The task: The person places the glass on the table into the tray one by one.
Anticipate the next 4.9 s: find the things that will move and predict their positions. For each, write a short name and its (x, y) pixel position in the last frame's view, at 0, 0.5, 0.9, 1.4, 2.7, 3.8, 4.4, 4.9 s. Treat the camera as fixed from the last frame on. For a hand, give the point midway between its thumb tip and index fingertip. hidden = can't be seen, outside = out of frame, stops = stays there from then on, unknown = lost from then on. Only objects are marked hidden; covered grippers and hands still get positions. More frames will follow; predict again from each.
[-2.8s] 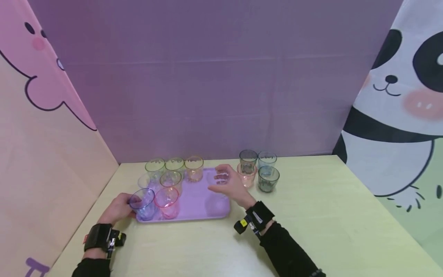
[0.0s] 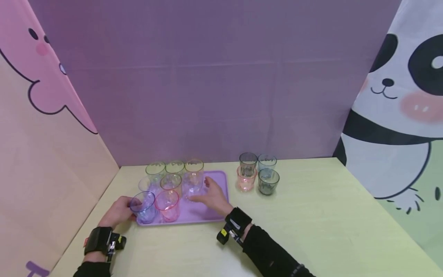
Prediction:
dark gray glass: (268, 182) (268, 182) (268, 182) (268, 182) (267, 180) (269, 176) (270, 168) (259, 166)
right hand: (199, 186) (210, 181) (217, 177) (233, 172) (263, 171) (267, 171) (267, 160) (254, 159)

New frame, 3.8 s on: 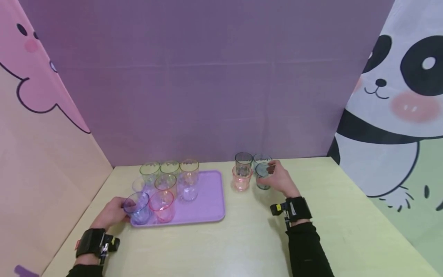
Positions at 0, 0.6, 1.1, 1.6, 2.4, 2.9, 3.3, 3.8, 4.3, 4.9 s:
dark gray glass: (264, 176) (266, 167) (254, 165) (229, 175) (199, 194) (191, 201) (187, 205) stops
right hand: (263, 171) (262, 160) (249, 159) (224, 169) (196, 191) (189, 200) (186, 204) (187, 203) (197, 199) (221, 175)

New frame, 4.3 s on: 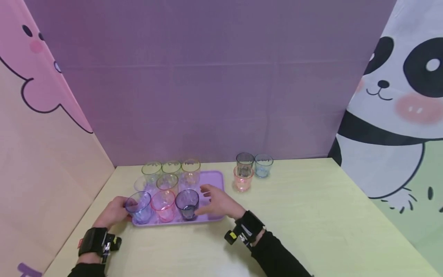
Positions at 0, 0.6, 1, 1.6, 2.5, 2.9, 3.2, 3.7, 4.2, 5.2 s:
pink glass: (243, 179) (243, 179) (243, 179) (242, 178) (225, 175) (215, 171) (211, 172) stops
right hand: (198, 199) (223, 176) (238, 167) (242, 173) (223, 169) (211, 166) (209, 166) (210, 167) (209, 166) (215, 162)

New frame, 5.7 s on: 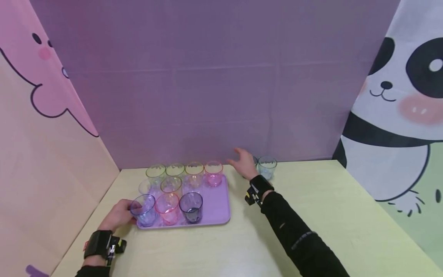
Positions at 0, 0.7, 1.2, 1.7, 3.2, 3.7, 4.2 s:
dark gray glass: (248, 167) (247, 167) (242, 164) (234, 163) (216, 186) stops
right hand: (232, 155) (245, 165) (241, 162) (233, 160) (213, 182) stops

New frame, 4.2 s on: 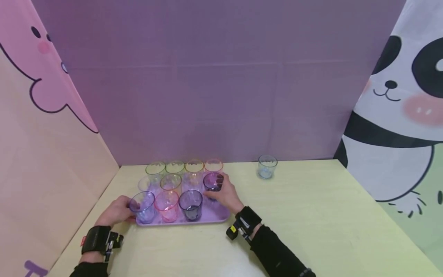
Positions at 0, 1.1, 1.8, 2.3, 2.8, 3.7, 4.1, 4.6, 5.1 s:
light blue glass: (267, 166) (267, 166) (267, 166) (267, 166) (266, 168) (260, 171) (253, 174) (241, 180) (234, 185)
right hand: (213, 182) (221, 174) (259, 158) (271, 158) (269, 161) (259, 161) (250, 165) (236, 173) (230, 179)

